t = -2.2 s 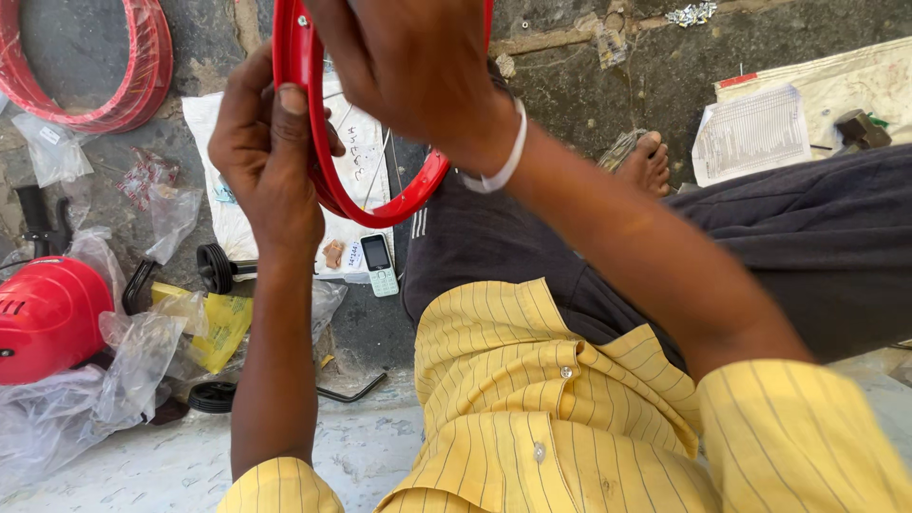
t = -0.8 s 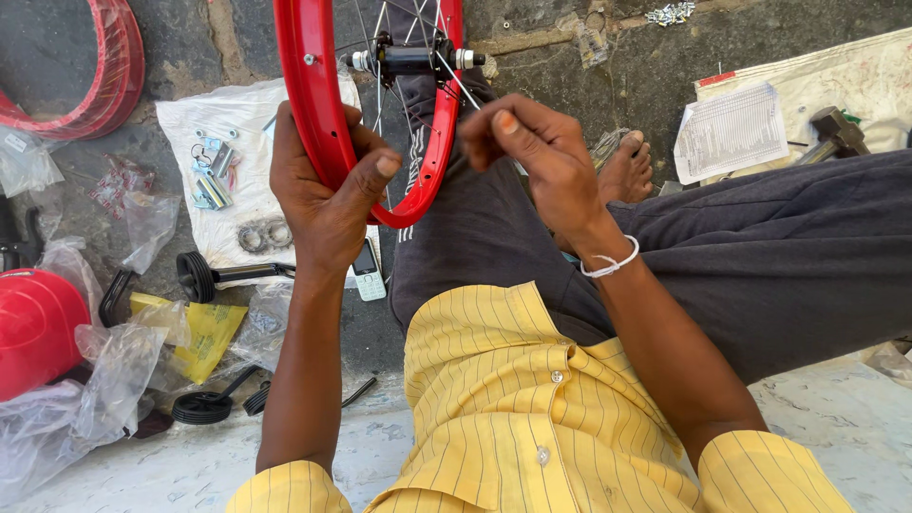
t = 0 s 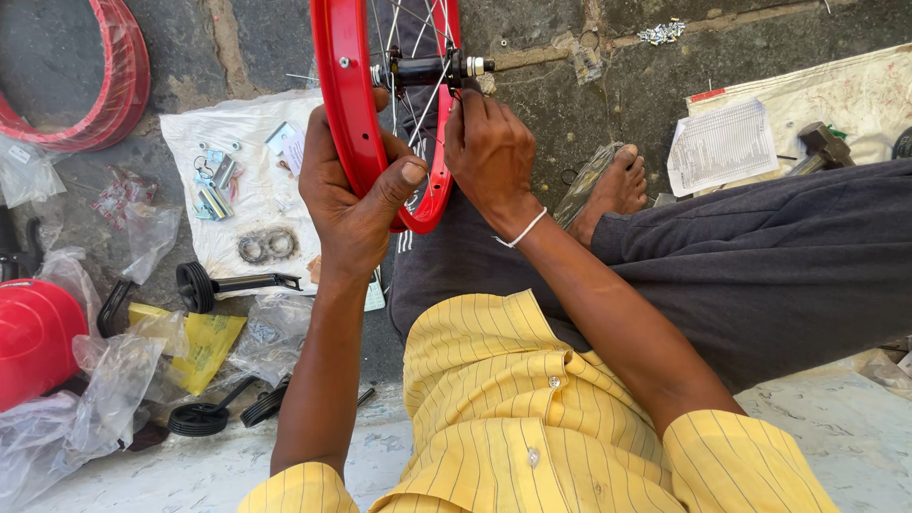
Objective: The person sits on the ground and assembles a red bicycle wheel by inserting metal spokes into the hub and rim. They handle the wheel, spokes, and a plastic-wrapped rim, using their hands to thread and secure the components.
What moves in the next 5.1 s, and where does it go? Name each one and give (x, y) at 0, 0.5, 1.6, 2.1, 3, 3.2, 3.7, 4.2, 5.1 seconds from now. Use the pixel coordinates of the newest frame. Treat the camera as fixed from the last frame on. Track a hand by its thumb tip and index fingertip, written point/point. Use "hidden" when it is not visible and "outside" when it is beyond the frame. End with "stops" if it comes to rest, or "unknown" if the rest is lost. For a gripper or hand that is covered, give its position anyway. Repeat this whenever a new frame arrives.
red spoked bicycle wheel: (392, 71) (385, 71) (402, 75) (402, 69) (359, 26) (360, 5) (360, 7) (411, 59) (405, 79)
left hand: (422, 163)/(377, 109) (403, 148)/(360, 96) (439, 168)/(384, 86) (443, 160)/(397, 103) (417, 161)/(365, 114) (426, 157)/(377, 113) (452, 154)/(398, 67) (489, 177)/(448, 94) (497, 193)/(451, 93)
right hand: (455, 105)/(463, 108) (442, 138)/(443, 127) (444, 95)/(429, 82) (405, 110)/(410, 112) (627, 57)/(644, 47) (627, 46)/(639, 45) (632, 34)/(642, 39) (463, 57)/(445, 31) (439, 130)/(423, 111)

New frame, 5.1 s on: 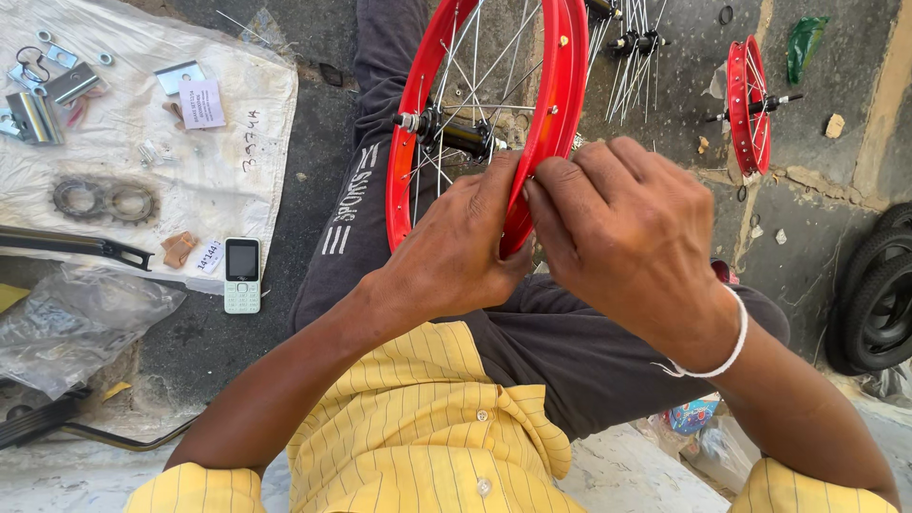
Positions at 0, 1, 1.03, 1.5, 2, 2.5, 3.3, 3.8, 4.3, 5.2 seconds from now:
red spoked bicycle wheel: (484, 121) (519, 132) (526, 127) (490, 138) (472, 122) (476, 120) (489, 115) (496, 93) (510, 80) (521, 45)
left hand: (529, 248)/(528, 153) (522, 201)/(509, 151) (517, 186)/(506, 141) (452, 141)/(459, 95) (394, 131)/(419, 109) (384, 119)/(413, 108) (399, 126)/(424, 121) (445, 202)/(414, 153) (501, 202)/(471, 152) (548, 178)/(516, 123)
right hand: (539, 188)/(541, 169) (570, 174)/(577, 156) (547, 185)/(555, 161) (466, 182)/(467, 154) (455, 179)/(461, 144) (453, 179)/(461, 141) (455, 175)/(463, 135) (482, 149)/(497, 140) unknown

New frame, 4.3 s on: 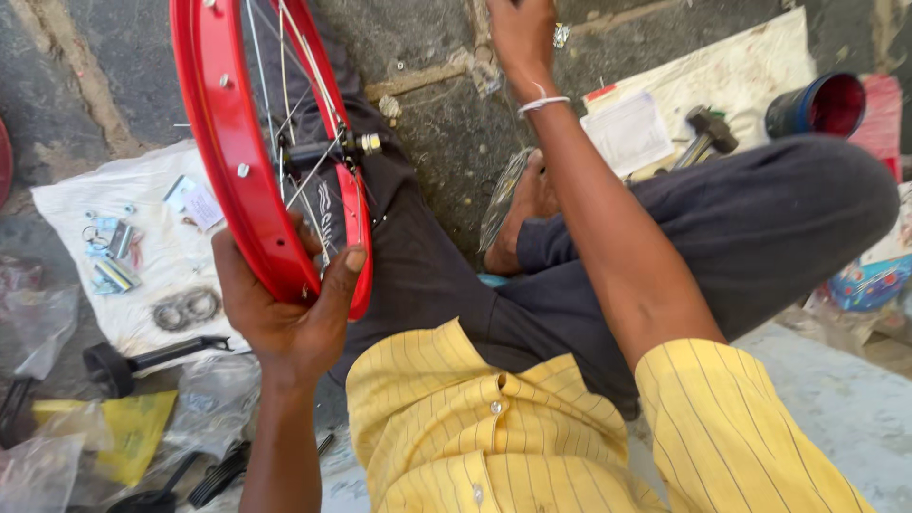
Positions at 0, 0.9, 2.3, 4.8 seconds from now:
red spoked bicycle wheel: (278, 143) (286, 91) (263, 142) (258, 177)
left hand: (350, 253)/(282, 232) (376, 210)/(318, 173) (378, 217)/(323, 170) (187, 269)/(175, 260)

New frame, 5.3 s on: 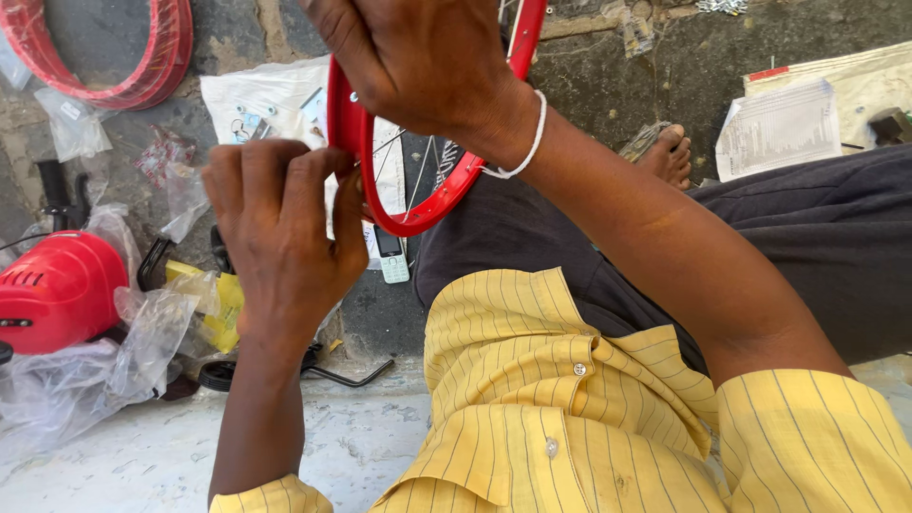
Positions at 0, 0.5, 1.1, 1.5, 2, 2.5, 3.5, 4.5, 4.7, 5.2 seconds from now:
red spoked bicycle wheel: (428, 78) (429, 89) (416, 72) (411, 72) (416, 68) (396, 53) (399, 18) (412, 38) (408, 39) (417, 42)
left hand: (346, 171)/(338, 163) (359, 160)/(351, 135) (329, 176)/(346, 135) (312, 171)/(329, 134) (318, 163)/(325, 118) (332, 181)/(334, 160) (454, 131)/(399, 65) (462, 130)/(415, 41) (460, 122)/(419, 45) (477, 116)/(427, 29)

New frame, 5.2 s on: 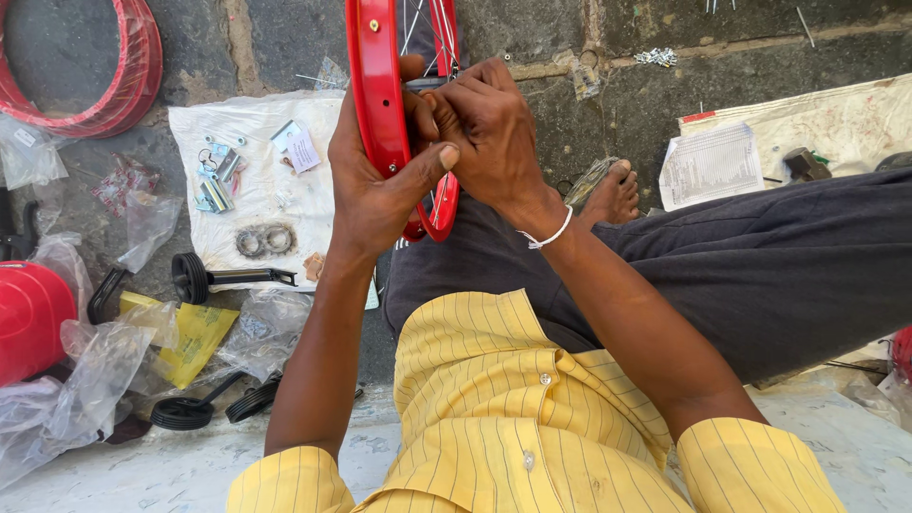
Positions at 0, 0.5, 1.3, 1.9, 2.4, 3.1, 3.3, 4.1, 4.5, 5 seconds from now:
red spoked bicycle wheel: (403, 86) (407, 90) (359, 20) (382, 28) (367, 57) (376, 87) (369, 92) (372, 94) (389, 96) (389, 108)
left hand: (456, 151)/(412, 75) (444, 138)/(411, 106) (408, 152)/(367, 116) (447, 158)/(410, 105) (436, 168)/(404, 118) (459, 194)/(416, 124) (455, 185)/(414, 123) (456, 190)/(421, 123) (372, 132)/(389, 104) (342, 141)/(335, 94)
right hand: (420, 102)/(436, 110) (424, 124)/(431, 115) (647, 72)/(662, 56) (653, 66)/(665, 68) (634, 66)/(654, 65) (409, 138)/(371, 86) (413, 142)/(381, 106) (412, 155)/(405, 136) (437, 135)/(433, 103) (400, 164)/(387, 142)

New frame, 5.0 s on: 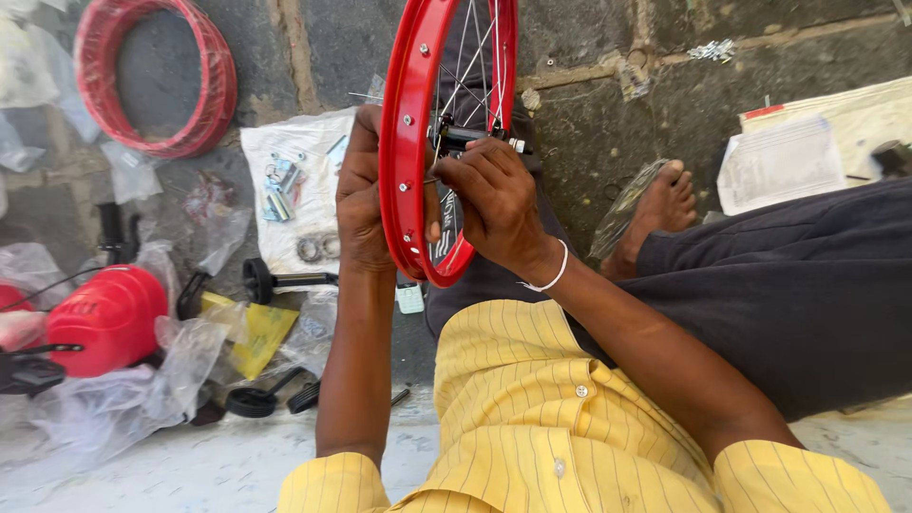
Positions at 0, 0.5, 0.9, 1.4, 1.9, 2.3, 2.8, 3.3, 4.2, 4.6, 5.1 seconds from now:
red spoked bicycle wheel: (446, 131) (451, 120) (447, 107) (450, 105) (455, 101) (476, 78) (471, 59) (418, 64) (464, 87) stops
left hand: (401, 166)/(394, 119) (400, 182)/(409, 124) (364, 144)/(379, 108) (356, 153)/(379, 133) (385, 121)/(377, 93) (481, 210)/(422, 158) (491, 179)/(429, 152) (479, 186)/(421, 155) (558, 140)/(516, 101) (560, 152)/(521, 106) (550, 147)/(524, 112)
right hand: (453, 183)/(442, 164) (446, 179)/(432, 151) (447, 175)/(427, 142) (446, 175)/(429, 141) (454, 157)/(445, 133) (468, 104)/(472, 93) unknown

